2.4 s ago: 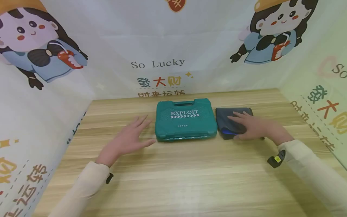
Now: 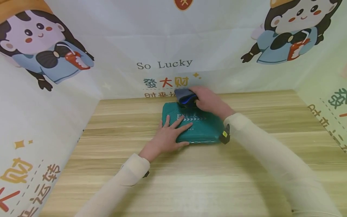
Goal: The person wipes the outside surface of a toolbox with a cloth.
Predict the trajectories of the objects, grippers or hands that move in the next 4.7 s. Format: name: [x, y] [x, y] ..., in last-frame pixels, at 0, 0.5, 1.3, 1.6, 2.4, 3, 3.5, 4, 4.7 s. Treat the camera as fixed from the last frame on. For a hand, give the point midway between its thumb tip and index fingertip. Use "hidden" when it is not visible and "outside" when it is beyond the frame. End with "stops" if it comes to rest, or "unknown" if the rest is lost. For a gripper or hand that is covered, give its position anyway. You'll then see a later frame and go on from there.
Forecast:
dark gray and blue folded cloth: [188, 97] [177, 99] [174, 103] [173, 103] [175, 103] [185, 101] [193, 101] [204, 100] [210, 100]
right hand: [187, 95] [173, 97] [169, 103] [169, 102] [171, 102] [181, 101] [190, 101] [200, 101] [207, 99]

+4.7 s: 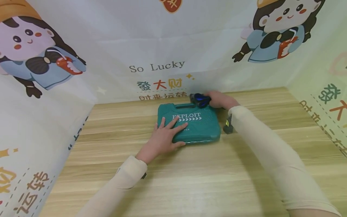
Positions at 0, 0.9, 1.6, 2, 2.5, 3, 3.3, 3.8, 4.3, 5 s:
dark gray and blue folded cloth: [204, 100] [212, 102] [219, 111] [220, 113] [222, 119] [220, 118] [218, 107] [186, 85] [166, 94] [168, 106]
right hand: [202, 100] [209, 106] [212, 116] [213, 119] [215, 126] [216, 120] [214, 105] [185, 87] [166, 94] [163, 108]

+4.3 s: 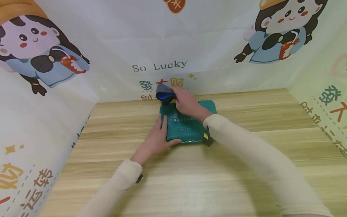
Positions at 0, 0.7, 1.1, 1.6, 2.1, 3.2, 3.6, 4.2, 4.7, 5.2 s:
dark gray and blue folded cloth: [168, 94] [170, 106] [170, 105] [171, 106] [173, 105] [184, 105] [188, 104] [196, 103] [203, 103] [202, 107]
right hand: [168, 94] [165, 108] [166, 109] [167, 108] [169, 108] [178, 108] [182, 107] [192, 104] [195, 106] [191, 111]

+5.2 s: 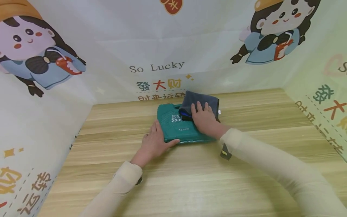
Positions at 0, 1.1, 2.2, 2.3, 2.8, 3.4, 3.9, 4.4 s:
dark gray and blue folded cloth: [200, 107] [172, 109] [171, 113] [171, 115] [171, 117] [171, 120] [172, 123] [188, 123]
left hand: [164, 127] [162, 128] [162, 131] [163, 133] [163, 137] [163, 129] stops
right hand: [189, 111] [165, 114] [165, 120] [164, 121] [163, 127] unknown

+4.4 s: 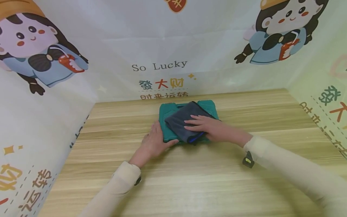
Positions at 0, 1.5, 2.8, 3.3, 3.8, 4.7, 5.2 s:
dark gray and blue folded cloth: [190, 122] [202, 123] [176, 125] [171, 131] [169, 138] [172, 144] [184, 144]
left hand: [164, 129] [164, 128] [162, 129] [159, 126] stops
right hand: [190, 127] [191, 128] [170, 132] [167, 138] [165, 146] [169, 151] [180, 151]

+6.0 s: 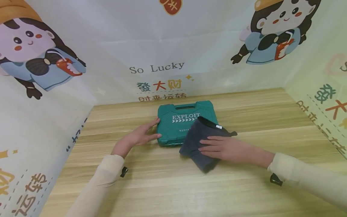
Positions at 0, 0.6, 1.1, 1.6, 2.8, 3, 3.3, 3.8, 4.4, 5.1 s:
dark gray and blue folded cloth: [206, 143] [219, 142] [231, 131] [227, 116] [174, 100] [172, 100] [169, 105] [140, 106] [146, 110] [153, 111]
right hand: [202, 149] [216, 147] [228, 130] [225, 106] [176, 99] [169, 107] [167, 116] [199, 116] [201, 121] [199, 122]

